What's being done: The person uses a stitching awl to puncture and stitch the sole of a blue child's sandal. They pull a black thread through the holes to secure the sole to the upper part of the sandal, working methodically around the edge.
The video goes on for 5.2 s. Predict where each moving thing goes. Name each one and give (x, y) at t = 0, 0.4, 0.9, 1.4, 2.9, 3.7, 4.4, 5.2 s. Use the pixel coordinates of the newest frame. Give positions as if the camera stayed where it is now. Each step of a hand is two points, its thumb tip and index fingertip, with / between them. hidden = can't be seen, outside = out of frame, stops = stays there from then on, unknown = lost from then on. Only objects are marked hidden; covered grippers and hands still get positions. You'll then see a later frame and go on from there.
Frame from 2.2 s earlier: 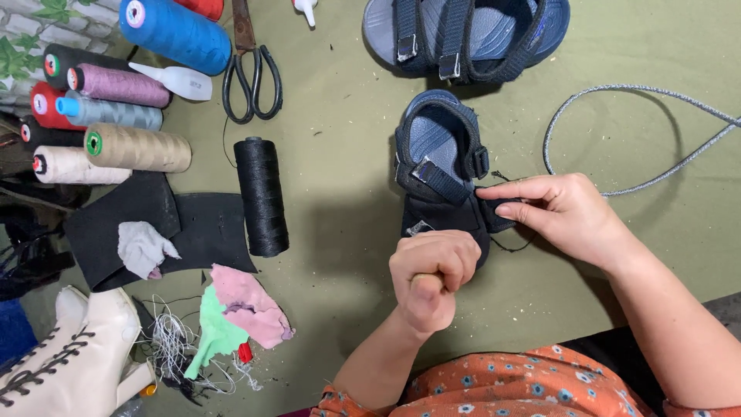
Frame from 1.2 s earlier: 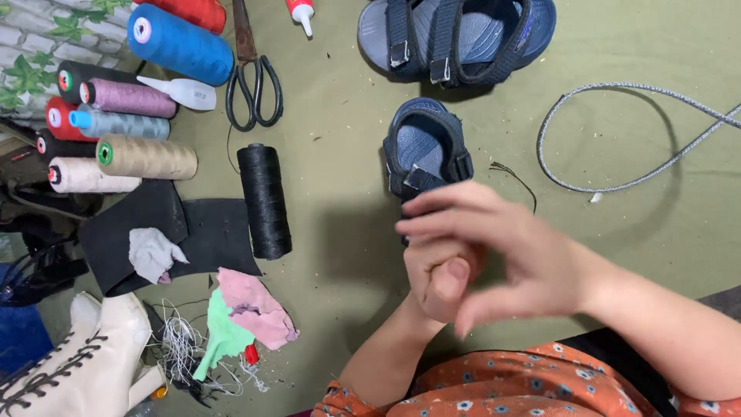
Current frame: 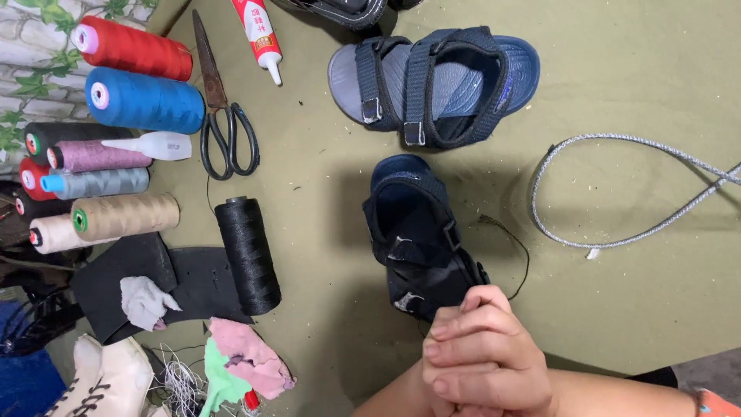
blue child's sandal: (421, 237) (418, 235) (423, 260) (423, 322) (417, 374) (428, 384) (435, 336) (421, 384)
wooden-handled stitching awl: hidden hidden (457, 344) (380, 369) outside outside (394, 356) outside
left hand: (454, 330)/(457, 323) (455, 326)/(444, 327) (457, 356)/(453, 337) (372, 396)/(381, 347) outside outside (412, 367)/(407, 346) outside
right hand: (459, 395)/(434, 371) (439, 388)/(422, 371) (573, 250)/(550, 238) (500, 406)/(445, 256) outside/(409, 411) outside/(418, 413) outside/(395, 402) outside

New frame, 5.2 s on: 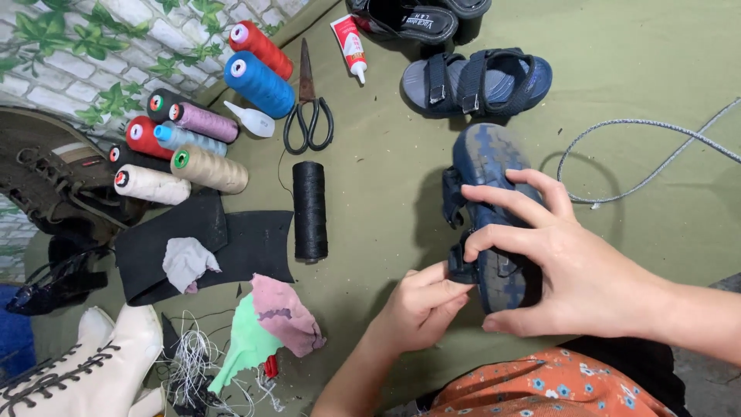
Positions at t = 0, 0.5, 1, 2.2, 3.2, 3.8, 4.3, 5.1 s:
blue child's sandal: (492, 220) (499, 227) (490, 241) (499, 228) (493, 230) (498, 244) (496, 251) (494, 254)
wooden-handled stitching awl: (457, 284) (466, 298) hidden (464, 300) (449, 292) (451, 303) (453, 311) (454, 310)
left hand: (461, 292)/(481, 278) (475, 305)/(496, 274) (488, 334)/(489, 339) (477, 308)/(465, 292) (461, 302)/(461, 294) (468, 308)/(464, 297) (467, 318)/(465, 323) (477, 317)/(473, 315)
right hand: (490, 330)/(471, 266) (537, 312)/(493, 260) (576, 338)/(510, 296) (542, 325)/(496, 270) (502, 327)/(465, 265) (504, 336)/(467, 269) stops

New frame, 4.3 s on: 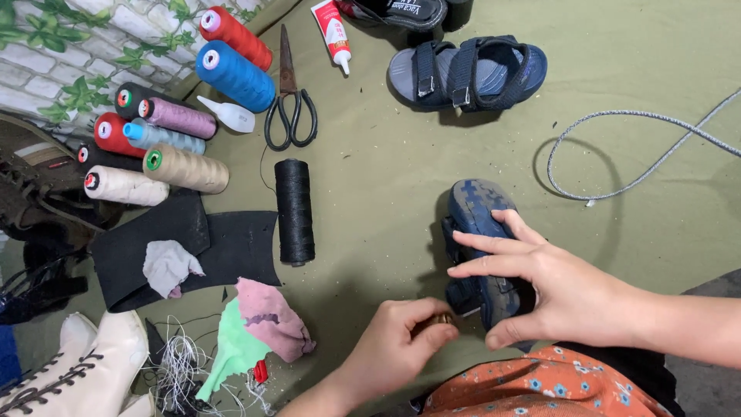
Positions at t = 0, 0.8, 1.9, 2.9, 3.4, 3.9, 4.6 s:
blue child's sandal: (485, 255) (483, 258) (469, 251) (472, 254) (442, 220) (447, 216) (453, 213)
wooden-handled stitching awl: (440, 320) (442, 318) (446, 319) (457, 306) (428, 275) (440, 272) (450, 268)
left hand: (455, 327)/(453, 332) (465, 325)/(461, 323) (435, 327)/(460, 323) (452, 311)/(461, 324) (431, 284)/(431, 268) (439, 281)/(448, 268) (447, 278)/(451, 255)
right hand: (490, 346)/(452, 277) (494, 346)/(454, 275) (494, 327)/(453, 270) (491, 311)/(453, 251) (489, 223)/(488, 229) (491, 219)/(500, 226) (487, 186)/(482, 185)

